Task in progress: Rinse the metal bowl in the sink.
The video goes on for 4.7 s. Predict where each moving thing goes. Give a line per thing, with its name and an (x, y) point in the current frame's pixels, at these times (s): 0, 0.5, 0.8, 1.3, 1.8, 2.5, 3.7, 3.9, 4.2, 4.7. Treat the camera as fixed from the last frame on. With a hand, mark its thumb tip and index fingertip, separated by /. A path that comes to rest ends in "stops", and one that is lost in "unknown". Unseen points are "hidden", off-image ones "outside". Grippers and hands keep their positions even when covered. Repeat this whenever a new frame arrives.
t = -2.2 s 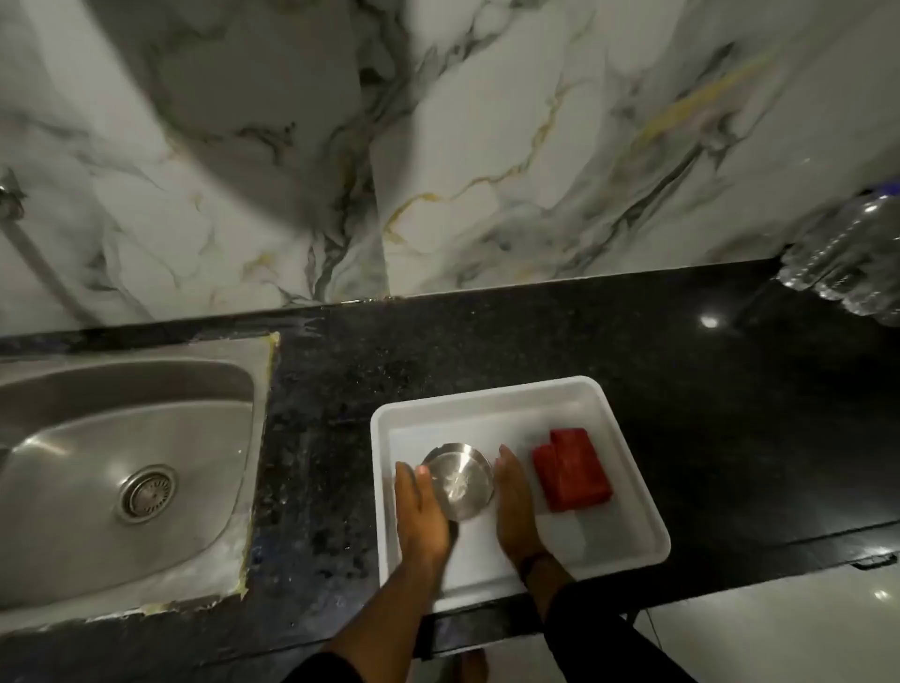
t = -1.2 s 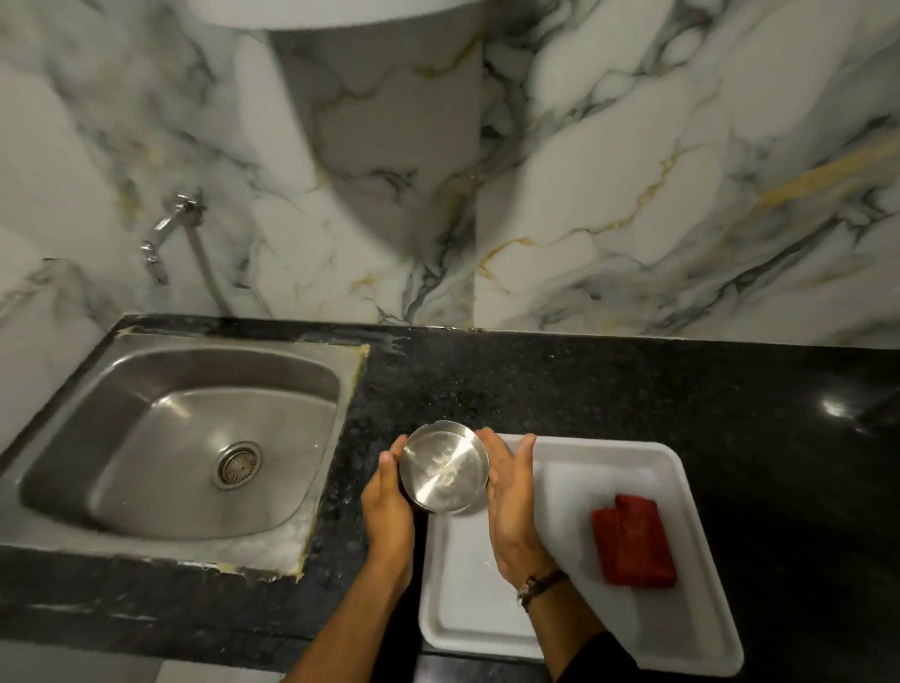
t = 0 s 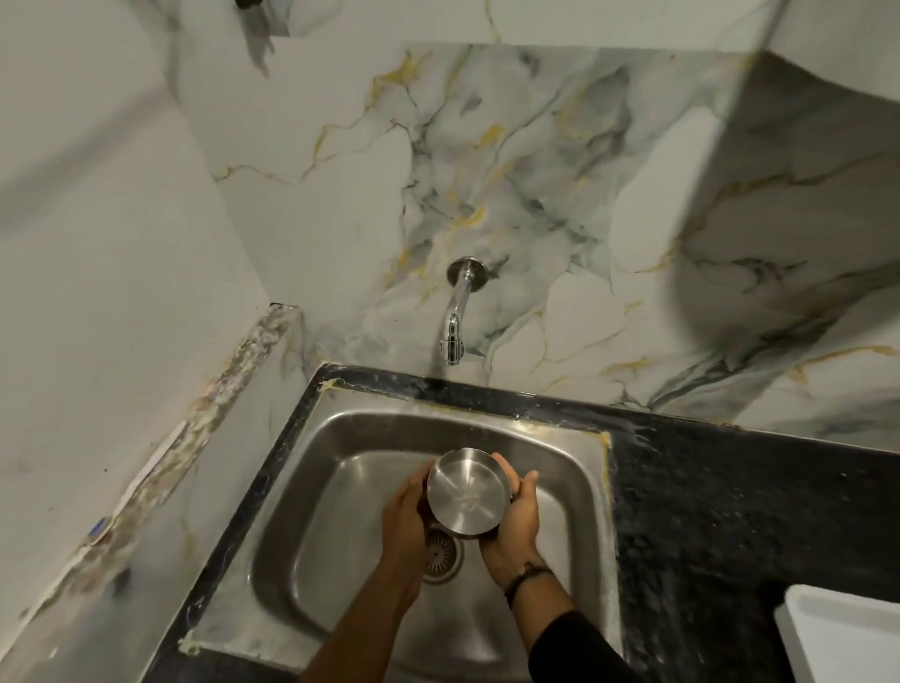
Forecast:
small round metal bowl: (468, 491) (457, 448) (452, 433) (449, 437) (449, 431) (459, 422) (455, 443) (446, 430) (473, 445) (474, 450)
left hand: (427, 476)/(445, 473) (464, 345)/(444, 350) (469, 343)/(440, 354) (474, 342)/(443, 348) (463, 352)/(452, 351) (465, 350)/(455, 347) (467, 349)/(455, 349) (467, 349)/(453, 351) (474, 343)/(435, 352) (477, 343)/(435, 346)
right hand: (531, 472)/(485, 459) (526, 422)/(474, 420) (492, 405)/(465, 406) (505, 414)/(464, 408) (521, 409)/(461, 406) (531, 400)/(473, 400) (492, 429)/(466, 416) (490, 416)/(462, 403) (518, 413)/(487, 408) (469, 411)/(479, 407)

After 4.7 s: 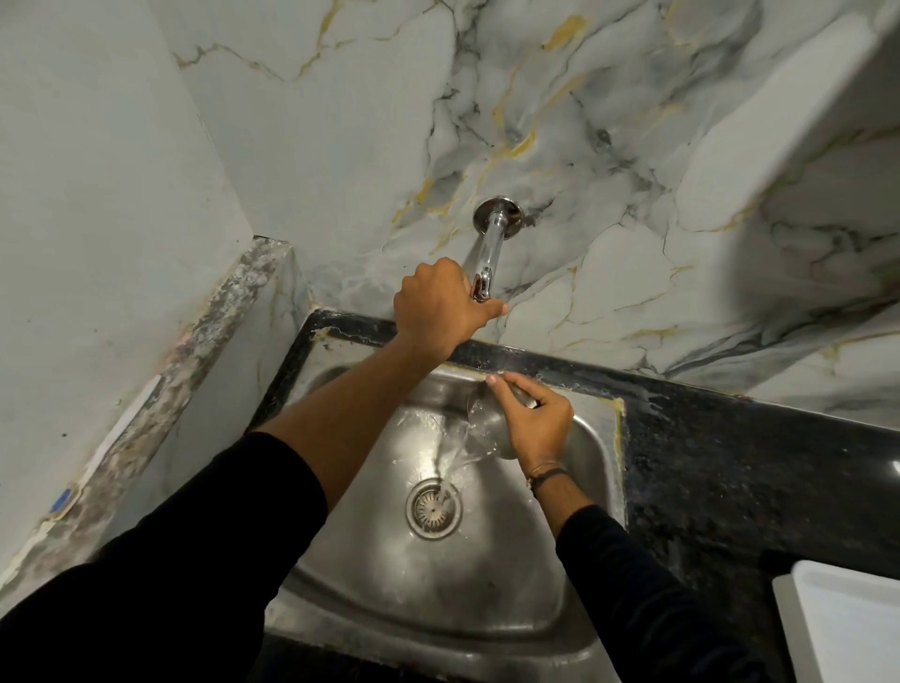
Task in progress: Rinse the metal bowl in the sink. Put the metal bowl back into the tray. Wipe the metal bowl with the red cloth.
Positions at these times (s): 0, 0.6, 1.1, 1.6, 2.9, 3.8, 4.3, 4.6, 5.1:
small round metal bowl: (495, 421) (472, 400) (487, 431) (672, 522) outside outside outside outside outside
left hand: (512, 305)/(461, 304) (510, 303)/(458, 297) (517, 305)/(468, 309) (619, 488)/(631, 494) outside outside outside outside outside
right hand: (492, 378)/(502, 374) (457, 406)/(461, 398) (473, 441)/(477, 433) (725, 486)/(699, 492) outside outside outside outside outside

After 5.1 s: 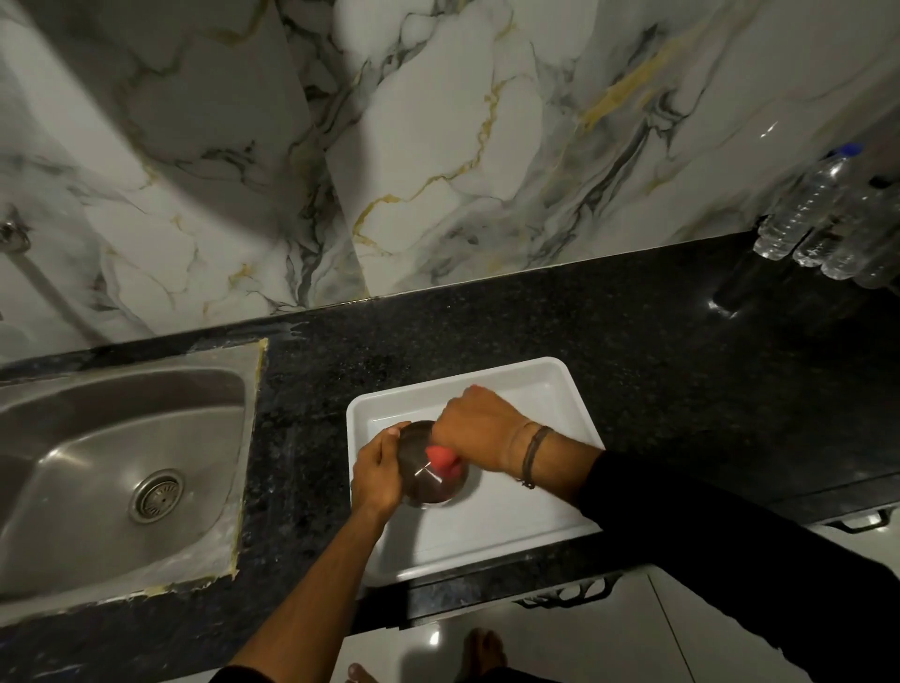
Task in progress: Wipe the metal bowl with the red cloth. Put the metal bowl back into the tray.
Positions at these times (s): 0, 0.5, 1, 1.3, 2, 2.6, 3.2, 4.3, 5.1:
small round metal bowl: (429, 463) (432, 457) (433, 444) (423, 455) (426, 474) (402, 463) (383, 444) (408, 438) (423, 450)
red cloth: (444, 453) (421, 462) (442, 416) (451, 478) (476, 435) (458, 437) (423, 436) (524, 448) (544, 438)
left hand: (389, 432)/(415, 426) (393, 424)/(423, 425) (399, 417)/(414, 405) (380, 434)/(403, 426) (385, 441)/(410, 440) (368, 445)/(393, 461) (359, 469)/(370, 454) (372, 444)/(382, 431) (378, 449)/(389, 444)
right hand: (443, 454)/(450, 451) (426, 471)/(425, 457) (421, 461)/(426, 450) (434, 474)/(434, 459) (477, 462)/(448, 439) (442, 442)/(431, 423) (427, 455)/(417, 422) (523, 432)/(513, 424) (456, 421)/(444, 428)

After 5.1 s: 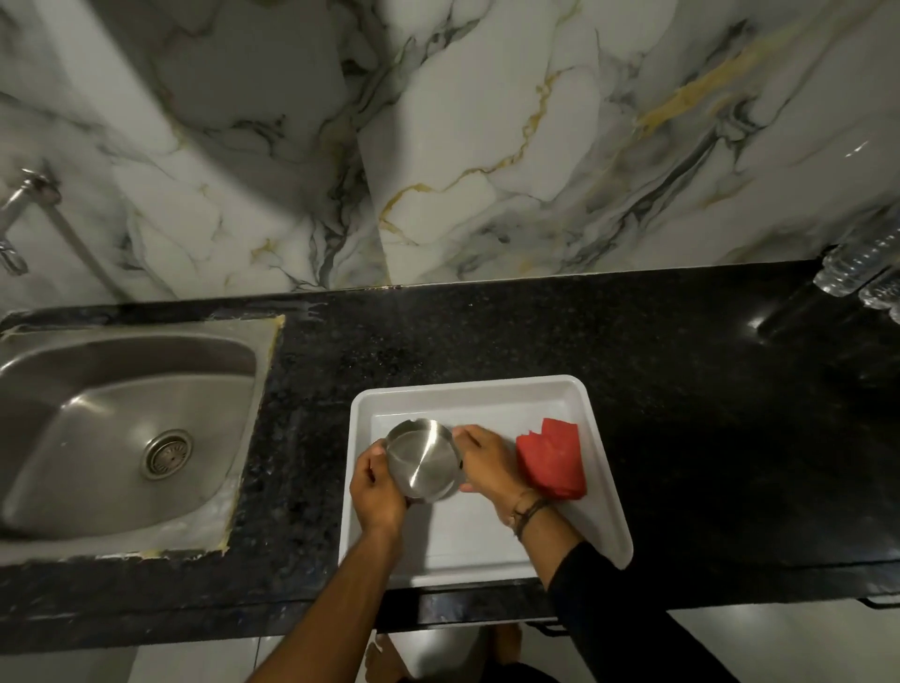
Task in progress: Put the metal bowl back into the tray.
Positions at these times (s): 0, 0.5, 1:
left hand: (377, 451)/(389, 447) (391, 460)/(408, 460) (387, 468)/(405, 474)
right hand: (460, 435)/(447, 439) (461, 454)/(446, 445) (454, 452)/(447, 470)

